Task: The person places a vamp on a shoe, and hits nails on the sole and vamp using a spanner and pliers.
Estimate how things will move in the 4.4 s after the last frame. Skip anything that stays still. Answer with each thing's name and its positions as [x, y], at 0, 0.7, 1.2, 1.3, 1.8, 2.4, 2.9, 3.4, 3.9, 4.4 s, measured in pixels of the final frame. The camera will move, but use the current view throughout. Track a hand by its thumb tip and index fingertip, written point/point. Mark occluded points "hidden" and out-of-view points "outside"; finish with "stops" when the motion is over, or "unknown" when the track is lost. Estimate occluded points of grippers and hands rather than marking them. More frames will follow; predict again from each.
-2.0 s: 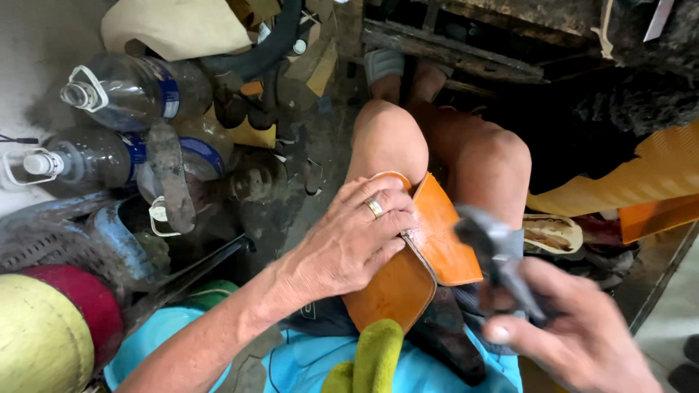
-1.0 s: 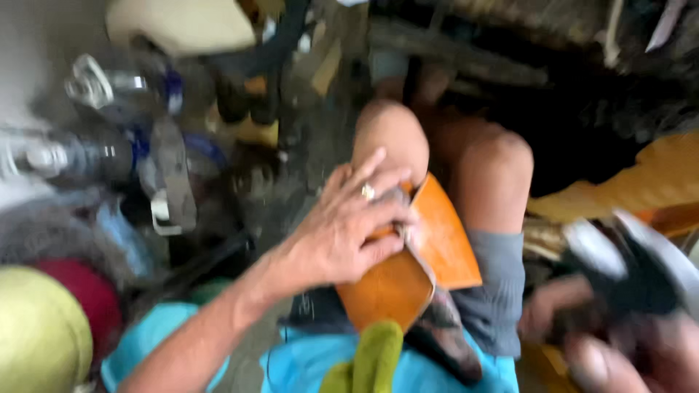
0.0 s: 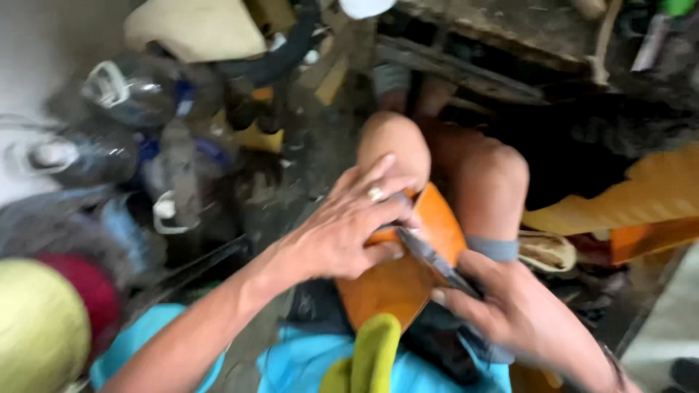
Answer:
shoe last with orange leather vamp and sole: [402, 267] [400, 268] [407, 265] [407, 265] [407, 268] [407, 271] [407, 268] [430, 208] [445, 209] [452, 212]
metal lasting pliers: [435, 262] [435, 264] [499, 315] [487, 319] [473, 313] [476, 316] [474, 314] [517, 242] [524, 229] [533, 211]
left hand: [397, 250]/[413, 226] [396, 256]/[412, 228] [382, 250]/[383, 188] [383, 246]/[377, 180] [379, 262]/[354, 202] [348, 260]/[343, 261] [357, 269]/[348, 228] [381, 230]/[365, 205] [432, 215]/[446, 189] [426, 211]/[443, 213]
right hand: [436, 296]/[475, 301] [432, 302]/[458, 307] [457, 368]/[476, 320] [441, 379]/[458, 313] [431, 368]/[450, 310] [428, 368]/[468, 358] [436, 370]/[453, 312] [509, 311]/[518, 249] [487, 302]/[509, 237] [475, 263]/[512, 230]

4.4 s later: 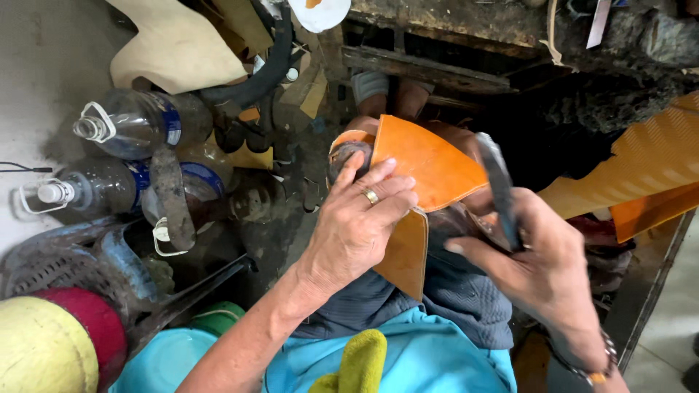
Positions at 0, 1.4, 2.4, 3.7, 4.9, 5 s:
shoe last with orange leather vamp and sole: [422, 199] [392, 200] [394, 202] [427, 204] [365, 218] [368, 220]
metal lasting pliers: [498, 188] [437, 178] [433, 188] [486, 187] [545, 144] [616, 94]
left hand: [396, 200]/[412, 201] [346, 232]/[338, 244] [350, 229]/[334, 234] [393, 200]/[379, 157] [308, 236]/[277, 193] [307, 239]/[274, 190]
right hand: [450, 246]/[480, 209] [425, 209]/[443, 226] [424, 216]/[447, 236] [456, 228]/[478, 229] [500, 215]/[519, 183] [559, 139]/[593, 142]

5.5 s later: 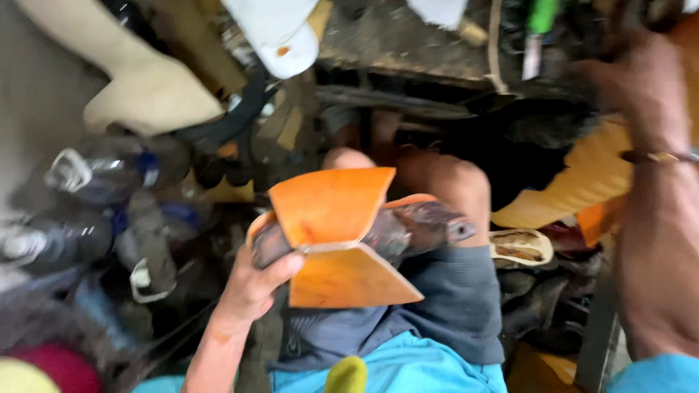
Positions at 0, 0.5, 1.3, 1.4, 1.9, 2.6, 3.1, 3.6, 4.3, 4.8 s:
shoe last with orange leather vamp and sole: [349, 238] [351, 259] [343, 237] [343, 240] [341, 245] [346, 239] [343, 241] [344, 240] [322, 248] [348, 242]
left hand: [297, 260]/[280, 215] [294, 259]/[295, 240] [284, 262]/[307, 253] [294, 283]/[271, 252] [305, 278]/[312, 274] [303, 263]/[306, 270] [334, 292]/[295, 271] [315, 292]/[281, 257] [320, 288]/[277, 248] [335, 301]/[314, 255]
right hand: [577, 70]/[601, 64] [413, 323]/[439, 264] [375, 312]/[379, 234] [385, 303]/[381, 233] [376, 291]/[389, 226] [383, 265]/[394, 228] [383, 261]/[394, 225] [387, 263]/[393, 225] [320, 281]/[315, 222] [400, 248]/[391, 181]

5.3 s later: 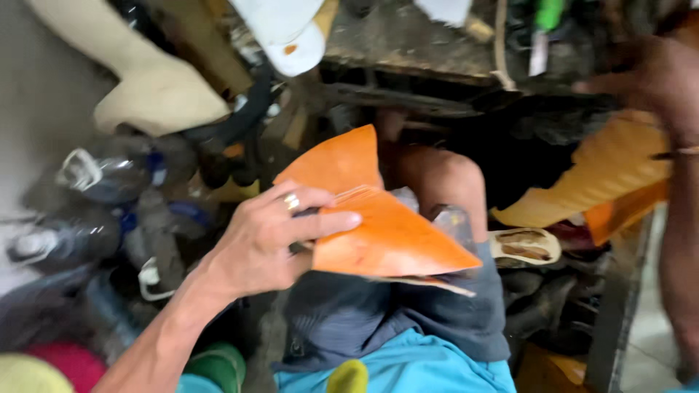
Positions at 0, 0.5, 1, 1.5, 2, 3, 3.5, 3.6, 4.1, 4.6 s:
metal lasting pliers: hidden hidden [474, 218] [439, 201] [445, 178] [454, 178] [442, 179] [428, 180] [418, 178] [414, 176]
left hand: [309, 232]/[352, 219] [344, 239]/[342, 197] [350, 256]/[353, 233] [358, 268]/[364, 248] [352, 268]/[359, 268] [356, 256]/[362, 262] [369, 262]/[364, 254] [366, 260]/[363, 251] [345, 260]/[370, 266] [345, 252]/[354, 251]
right hand: [577, 84]/[614, 72] [678, 151]/[641, 134] [407, 276]/[405, 271] [387, 261]/[405, 267] [389, 234]/[402, 242] [393, 233]/[405, 237] [389, 236]/[394, 225] [380, 250]/[394, 247] [379, 246]/[380, 236] [379, 244]/[382, 231]

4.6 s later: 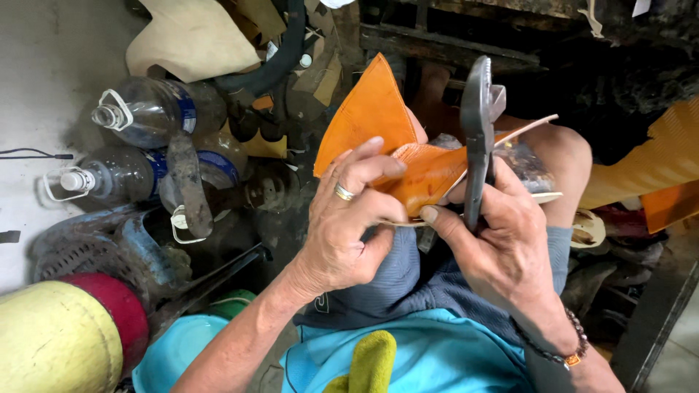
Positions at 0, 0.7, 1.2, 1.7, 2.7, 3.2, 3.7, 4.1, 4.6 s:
shoe last with orange leather vamp and sole: [434, 175] [432, 175] [436, 172] [438, 170] [455, 176] [455, 180] [453, 193] [456, 194] [457, 198]
metal lasting pliers: [477, 133] [471, 131] [591, 212] [442, 251] [430, 256] [418, 248] [461, 296] [444, 261] [457, 262]
left hand: [385, 216]/[397, 215] [402, 220]/[406, 206] [400, 193]/[396, 196] [402, 190]/[401, 181] [399, 208]/[384, 178] [395, 214]/[383, 172] [403, 247]/[406, 185] [403, 247]/[406, 194] [407, 246]/[414, 204]
right hand: [426, 210]/[430, 195] [421, 207]/[431, 205] [472, 254]/[474, 246] [434, 290]/[426, 288] [429, 294]/[433, 319] [408, 279]/[410, 292] [447, 321]/[446, 313] [434, 276]/[420, 265] [442, 276]/[420, 275]

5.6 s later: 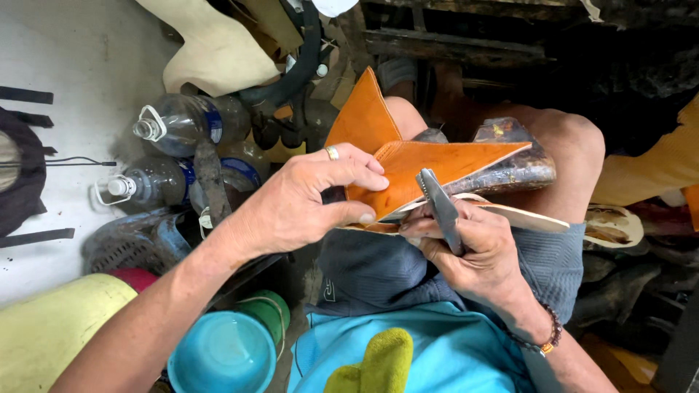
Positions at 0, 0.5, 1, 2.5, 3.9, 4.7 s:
shoe last with orange leather vamp and sole: [437, 169] [440, 168] [440, 169] [425, 169] [367, 161] [355, 171]
metal lasting pliers: [440, 210] [428, 209] [413, 210] [439, 192] hidden hidden
left hand: [372, 216]/[386, 188] [367, 210]/[372, 169] [377, 206]/[366, 182] [371, 223]/[365, 188] [325, 180]/[322, 146] [354, 224]/[342, 215]
right hand: [417, 233]/[407, 235] [408, 234]/[401, 230] [401, 229]/[392, 220] [404, 217]/[402, 216] [488, 116]/[477, 107] [354, 209]/[347, 159]

